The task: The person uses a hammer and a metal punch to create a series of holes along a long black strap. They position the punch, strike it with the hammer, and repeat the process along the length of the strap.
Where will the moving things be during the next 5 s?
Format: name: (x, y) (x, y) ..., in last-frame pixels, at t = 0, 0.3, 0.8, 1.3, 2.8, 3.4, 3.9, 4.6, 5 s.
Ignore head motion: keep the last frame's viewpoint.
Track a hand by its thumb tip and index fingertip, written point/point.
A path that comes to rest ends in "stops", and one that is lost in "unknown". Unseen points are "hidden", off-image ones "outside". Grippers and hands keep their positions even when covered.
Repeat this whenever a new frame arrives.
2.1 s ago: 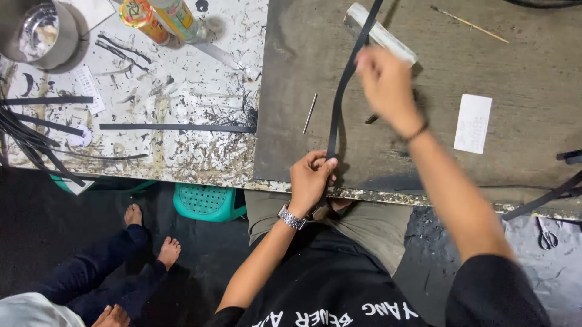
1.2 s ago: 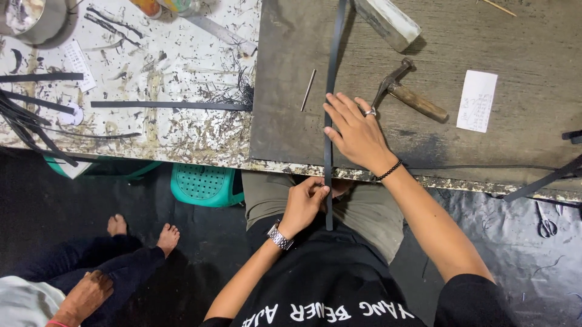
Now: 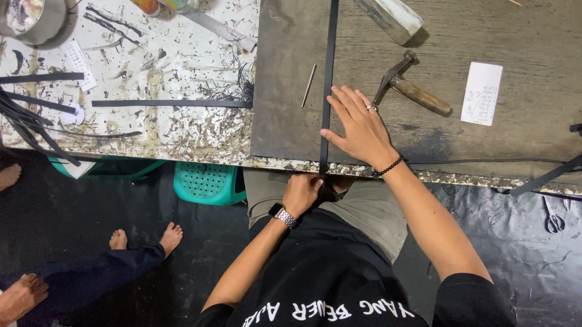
thin metal punch: (309, 85) (309, 85) (309, 85) (310, 83) (313, 99) stops
left hand: (322, 179)/(317, 179) (314, 181)/(313, 180) (297, 185)/(305, 183) (311, 89)/(304, 90) (317, 97)/(319, 99) stops

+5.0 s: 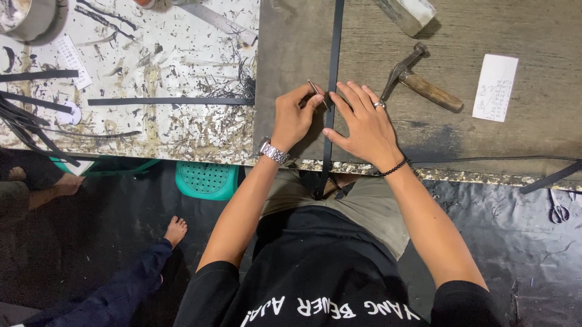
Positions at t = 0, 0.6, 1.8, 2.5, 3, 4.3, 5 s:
thin metal punch: (318, 94) (318, 94) (331, 95) (333, 99) (337, 99) (320, 105) (322, 106)
hammer with wooden handle: (422, 85) (422, 85) (422, 85) (397, 103) (377, 113) (423, 89) (423, 89)
left hand: (322, 93)/(323, 93) (318, 92)/(319, 91) (330, 101)/(332, 104) (326, 102)/(332, 106) (325, 103)/(336, 103) (325, 102)/(325, 108) (326, 105)/(327, 112)
right hand: (322, 128)/(331, 94) (322, 129)/(331, 95) (360, 115)/(366, 88) (395, 117)/(398, 134) (371, 133)/(383, 135) (327, 132)/(329, 98) (327, 133)/(329, 97)

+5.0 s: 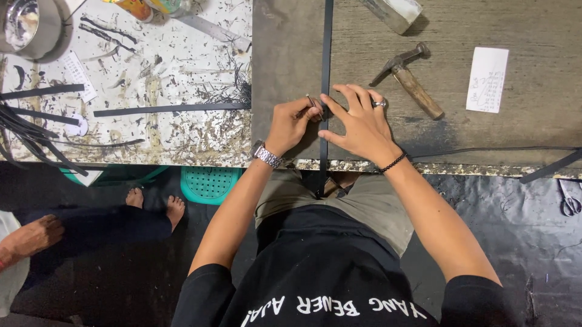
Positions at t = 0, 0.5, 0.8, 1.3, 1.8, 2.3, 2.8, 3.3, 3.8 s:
thin metal punch: (315, 105) (324, 108) (325, 111) (328, 112) (327, 114) (325, 113) (304, 104) (312, 113) (313, 115)
hammer with wooden handle: (412, 84) (412, 84) (409, 85) (409, 143) (402, 90) stops
left hand: (318, 105)/(320, 111) (321, 110)/(325, 117) (319, 113)/(325, 119) (318, 115)/(325, 119) (323, 118)/(328, 115) (324, 118)/(326, 115) (303, 100)/(306, 103) (312, 111)/(314, 114) (317, 116)/(318, 119)
right hand: (322, 132)/(322, 97) (345, 113)/(351, 85) (409, 101)/(427, 96) (363, 144)/(381, 156) (393, 105)/(413, 102) (325, 141)/(334, 116) (322, 137)/(323, 106) (322, 148)/(324, 109) (323, 146)/(324, 108)

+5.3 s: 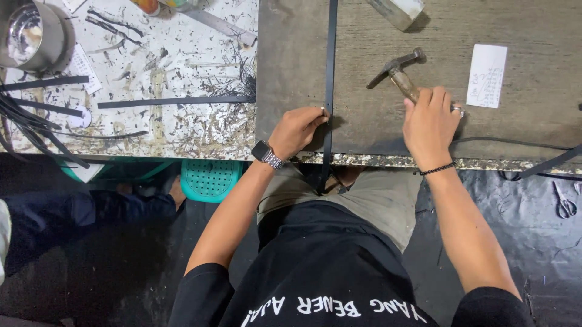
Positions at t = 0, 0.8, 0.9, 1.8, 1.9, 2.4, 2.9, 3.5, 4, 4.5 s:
thin metal punch: (324, 112) (329, 115) (329, 117) (329, 104) (321, 107) (303, 101) (319, 103) (322, 102) (332, 106) (333, 107)
hammer with wooden handle: (406, 86) (364, 125) (377, 122) (393, 92) (393, 92) (393, 92) (393, 92) (393, 92) (394, 97) (416, 119)
left hand: (325, 118)/(324, 119) (323, 120)/(330, 115) (322, 120)/(329, 115) (330, 110)/(334, 106) (321, 103)/(325, 102) (303, 98)/(307, 100) (321, 103)/(323, 106) (327, 103)/(325, 109) (326, 109)/(333, 109) (322, 112)/(332, 109)
right hand: (403, 104)/(422, 96) (369, 144)/(382, 137) (377, 137)/(385, 143) (329, 133)/(334, 108) (327, 132)/(331, 104) (327, 118)/(328, 95) (328, 134)/(328, 99) (328, 134)/(329, 99) (384, 105)/(407, 90) (399, 133)/(409, 115)

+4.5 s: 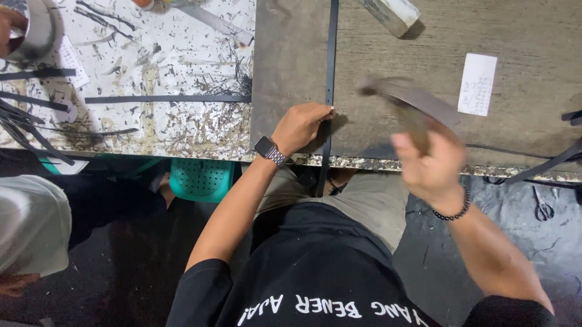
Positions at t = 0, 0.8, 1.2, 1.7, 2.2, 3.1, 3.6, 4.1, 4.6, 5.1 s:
thin metal punch: (331, 110) (332, 111) (306, 89) (317, 103) (317, 102) (317, 102) (323, 104) (324, 110) stops
hammer with wooden handle: (415, 125) (390, 98) (390, 98) (390, 98) (390, 98) (390, 98) (390, 98) (391, 97) (377, 130) (444, 173)
left hand: (321, 115)/(330, 112) (324, 114)/(333, 114) (305, 86)/(310, 89) (321, 101)/(322, 105) (320, 102)/(322, 106) (319, 101)/(322, 106) (320, 110)/(325, 109) stops
right hand: (398, 138)/(407, 121) (349, 117)/(357, 95) (323, 133)/(326, 102) (322, 132)/(326, 95) (322, 132)/(327, 96) (322, 132)/(327, 97) (323, 133)/(328, 98) (386, 111)/(403, 105) (368, 139)/(374, 138) (364, 147)/(378, 154)

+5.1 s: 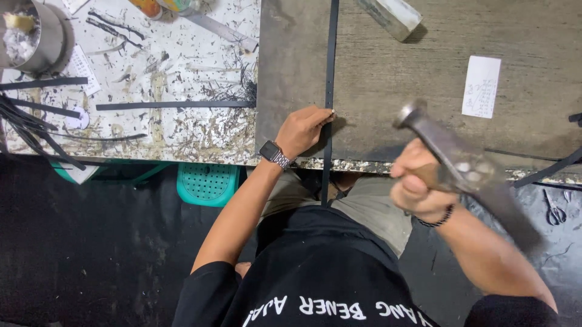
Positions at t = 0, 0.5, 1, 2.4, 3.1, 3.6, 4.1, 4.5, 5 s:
thin metal punch: (331, 114) (331, 114) (296, 80) (322, 113) (331, 118) (333, 115) (331, 112) (310, 90) (319, 103)
hammer with wooden handle: (446, 174) (404, 91) (402, 93) (402, 93) (379, 129) (391, 115) (405, 96) stops
left hand: (323, 117)/(330, 115) (332, 122)/(333, 116) (294, 79)/(301, 85) (322, 116)/(322, 119) (323, 121)/(330, 120) (324, 121)/(332, 121) (330, 117)/(334, 117) (309, 87)/(313, 93) (320, 103)/(323, 105)
right hand: (366, 150)/(380, 156) (391, 105)/(410, 96) (328, 138)/(329, 111) (328, 138)/(331, 109) (378, 143)/(385, 153) (381, 138)/(400, 148) (330, 141)/(335, 110) (327, 136)/(331, 102) (323, 139)/(328, 99)

